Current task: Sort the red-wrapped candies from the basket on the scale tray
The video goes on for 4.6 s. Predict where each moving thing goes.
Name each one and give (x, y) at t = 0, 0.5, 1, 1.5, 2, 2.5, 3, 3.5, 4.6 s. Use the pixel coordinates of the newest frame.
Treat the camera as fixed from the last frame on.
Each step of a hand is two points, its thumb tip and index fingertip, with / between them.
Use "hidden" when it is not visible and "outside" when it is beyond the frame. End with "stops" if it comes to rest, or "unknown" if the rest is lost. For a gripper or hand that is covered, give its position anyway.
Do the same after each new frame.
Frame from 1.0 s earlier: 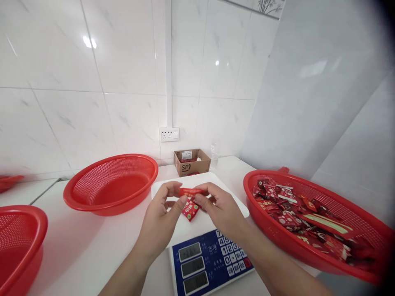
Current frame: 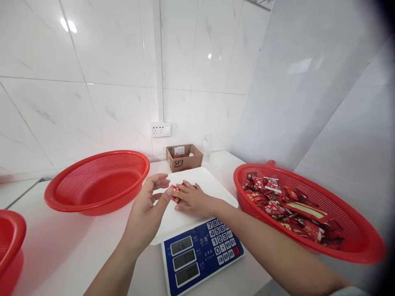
small maroon candy packet: hidden hidden hidden (258, 187) (233, 174) (177, 197) (193, 204) (177, 196) (178, 204)
red candy packet with gold label: hidden hidden hidden (260, 180) (238, 165) (190, 187) (204, 181) (216, 185) (201, 204)
left hand: (171, 185)/(167, 177) (173, 186)/(167, 178) (176, 187)/(170, 180) (177, 187)/(170, 179) (190, 199)/(187, 188) (187, 195)/(188, 185) (194, 199)/(197, 192) (173, 188)/(170, 188) (182, 202)/(180, 193)
right hand: (173, 209)/(169, 193) (248, 191)/(244, 184) (252, 202)/(251, 199) (258, 188)/(257, 186) (232, 179)/(231, 178) (184, 199)/(180, 202) (193, 180)/(198, 198) (209, 182)/(209, 185) (221, 185)/(219, 185)

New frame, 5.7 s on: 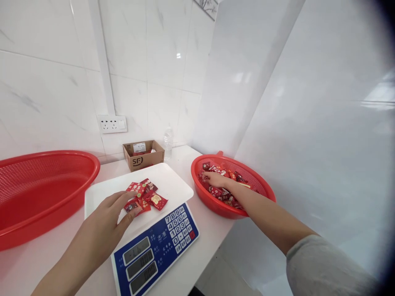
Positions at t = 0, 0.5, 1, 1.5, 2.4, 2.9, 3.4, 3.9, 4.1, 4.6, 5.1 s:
red candy packet with white pattern: (135, 189) (135, 189) (135, 189) (135, 189) (135, 189) (135, 189) (135, 189) (134, 193) (130, 195) (121, 190) (121, 190)
wide red candy packet with white lettering: hidden hidden hidden hidden (138, 200) (128, 201) (83, 187) (92, 189) (93, 190) (97, 189) (131, 186)
left hand: (136, 205)/(136, 196) (136, 206)/(138, 196) (134, 205)/(136, 196) (133, 211)/(137, 200) (138, 203)/(143, 201) (129, 201)/(129, 207) (79, 186)/(88, 187) (89, 186)/(97, 189) (90, 187)/(97, 190) (96, 186)/(102, 190) (121, 190)/(121, 185)
right hand: (200, 175)/(198, 171) (200, 192)/(197, 190) (199, 188)/(201, 188) (199, 164)/(203, 162) (139, 204)/(148, 207) (131, 207)/(136, 207) (157, 200)/(150, 203) (148, 199)/(138, 197) (145, 197)/(133, 197) (144, 197)/(137, 199) (140, 183)/(138, 179)

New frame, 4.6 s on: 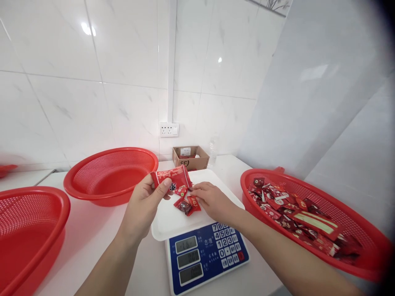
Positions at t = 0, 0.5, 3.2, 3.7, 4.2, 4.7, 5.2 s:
small maroon candy packet: (184, 206) (184, 206) (184, 206) (184, 206) (183, 203) (137, 167) (136, 173)
red candy packet with gold label: (210, 203) (210, 203) (210, 203) (219, 201) (221, 203) (211, 204) (212, 204)
wide red candy packet with white lettering: (172, 179) (190, 183) (192, 190) stops
left hand: (172, 177)/(172, 181) (184, 184)/(181, 180) (189, 235)/(199, 234) (224, 201)/(220, 191) (184, 203)/(185, 197) (140, 171)/(136, 170) (149, 174)/(148, 168)
right hand: (195, 196)/(187, 196) (197, 182)/(193, 179) (207, 196)/(200, 189) (207, 209)/(201, 199) stops

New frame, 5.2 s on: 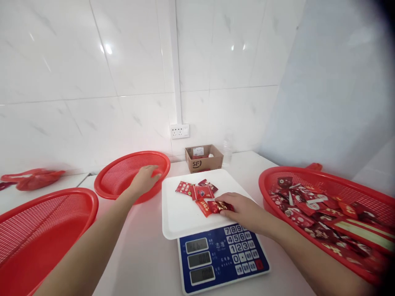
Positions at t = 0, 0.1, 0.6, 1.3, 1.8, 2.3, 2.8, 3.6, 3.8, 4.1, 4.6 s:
red candy packet with white pattern: (184, 188) (184, 188) (178, 183) (138, 190) stops
orange-red candy packet: (204, 207) (204, 207) (204, 207) (204, 207) (152, 179) hidden hidden hidden hidden (144, 187) (144, 187)
dark red candy packet with white label: (209, 187) (209, 187) (209, 187) (209, 187) (209, 187) (209, 187) (207, 186) (154, 170) (163, 173) stops
red candy packet with gold label: (220, 206) (219, 205) (221, 206) (221, 207) (221, 207) (216, 198) (151, 170) (142, 175) (139, 177) (135, 180) (135, 180)
wide red candy packet with white lettering: (202, 192) (202, 192) (202, 192) (202, 192) (148, 166) hidden hidden hidden hidden hidden hidden
left hand: (162, 176)/(161, 170) (173, 183)/(176, 174) (174, 187)/(179, 177) (201, 193)/(198, 187) (149, 168)/(145, 165) (191, 183)/(190, 182) (156, 169)/(152, 163) (157, 168)/(150, 161) (158, 164)/(148, 154) (199, 182)/(189, 165) (205, 191)/(197, 176)
right hand: (221, 210)/(213, 201) (221, 210)/(213, 201) (223, 211)/(213, 203) (222, 211)/(214, 203) (222, 211)/(214, 205) (214, 203)/(209, 189) (207, 191)/(202, 184) (251, 192)/(243, 176) (284, 204)/(272, 195) (277, 218)/(271, 209) (282, 187)/(280, 184)

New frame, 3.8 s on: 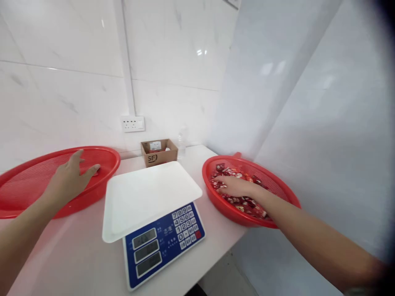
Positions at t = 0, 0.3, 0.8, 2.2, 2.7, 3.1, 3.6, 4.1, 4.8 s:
red candy packet with gold label: (74, 179) (67, 182) (67, 182) (67, 182) hidden hidden hidden hidden hidden
large dark red packet with gold character: hidden hidden hidden hidden hidden hidden (235, 183) (170, 193) (144, 209)
dark red packet with cartoon figures: hidden hidden hidden hidden hidden hidden (229, 173) (163, 176) (183, 188)
left hand: (106, 161)/(94, 150) (153, 176)/(144, 160) (158, 184)/(152, 171) (157, 192)/(165, 188) (154, 193)/(160, 184) (147, 191)/(152, 184) (160, 183)/(161, 180) (173, 180)/(170, 173) (149, 197)/(147, 190)
right hand: (222, 186)/(215, 181) (218, 198)/(215, 192) (222, 173)/(221, 171) (169, 188)/(159, 188) (224, 189)/(214, 184) unknown

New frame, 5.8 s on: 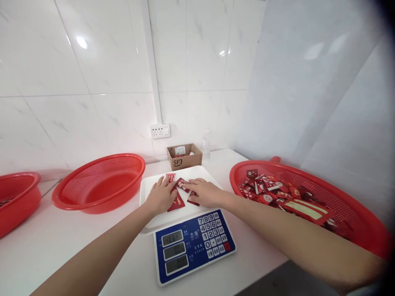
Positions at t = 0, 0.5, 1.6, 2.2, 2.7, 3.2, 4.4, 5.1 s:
small red and white candy packet: hidden hidden hidden hidden hidden (227, 169) (185, 187) (185, 192)
left hand: (176, 189)/(178, 182) (183, 199)/(181, 182) unknown
right hand: (188, 199)/(181, 184) (188, 195)/(183, 183) (247, 184)/(244, 180) (242, 203)/(237, 197) (243, 196)/(240, 193) (233, 175)/(224, 165) (185, 192)/(183, 186) (179, 183)/(173, 176)

